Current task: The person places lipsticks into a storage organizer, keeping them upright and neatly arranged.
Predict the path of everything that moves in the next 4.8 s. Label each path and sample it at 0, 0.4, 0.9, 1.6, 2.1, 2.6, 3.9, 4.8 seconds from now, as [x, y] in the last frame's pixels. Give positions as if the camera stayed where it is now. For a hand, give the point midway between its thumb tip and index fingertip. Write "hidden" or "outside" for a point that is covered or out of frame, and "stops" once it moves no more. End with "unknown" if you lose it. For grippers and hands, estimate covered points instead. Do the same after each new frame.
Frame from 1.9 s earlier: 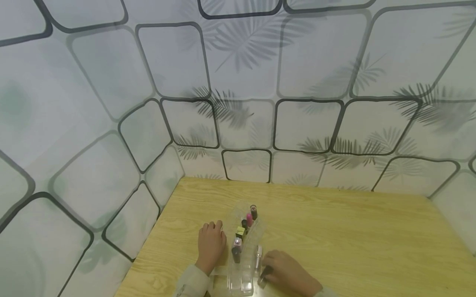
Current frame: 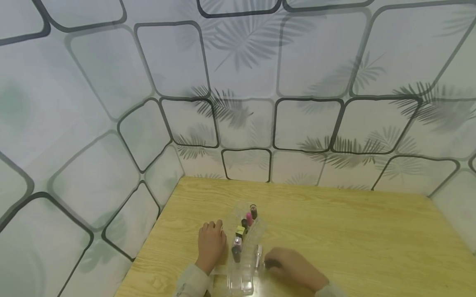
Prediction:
dark lipstick with clear cap: [271, 264] [272, 246] [266, 239] [255, 243] [245, 252] [240, 261] [234, 264] [234, 265]
right hand: [267, 266] [267, 249] [263, 242] [252, 245] [241, 254] [236, 264] [231, 268] [233, 267]

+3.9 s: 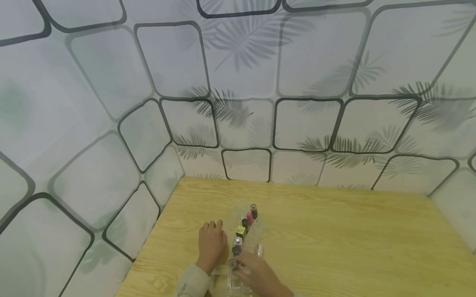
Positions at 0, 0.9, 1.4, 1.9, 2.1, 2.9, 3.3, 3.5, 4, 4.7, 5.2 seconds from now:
slim silver lipstick tube: [260, 251] [260, 251] [260, 251] [260, 251] [260, 251] [260, 251] [260, 251] [257, 261] [257, 262] [259, 264] [264, 265]
right hand: [232, 267] [233, 267] [235, 267] [237, 266] [241, 265] [250, 266] [256, 264] [256, 263] [258, 259] [261, 264] [264, 265]

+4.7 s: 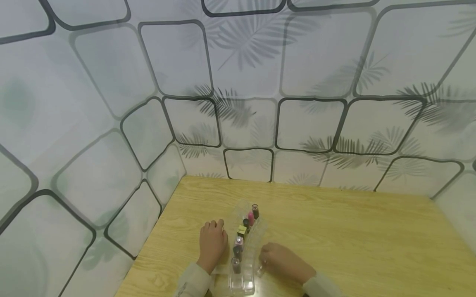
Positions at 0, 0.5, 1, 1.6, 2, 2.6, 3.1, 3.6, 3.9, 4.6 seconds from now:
slim silver lipstick tube: [262, 265] [266, 266] [269, 264] [268, 248] [266, 241] [257, 247] [245, 265] [241, 276] [239, 278] [236, 280]
right hand: [262, 265] [266, 265] [269, 264] [267, 250] [263, 243] [253, 248] [242, 265] [238, 276] [234, 278] [232, 280]

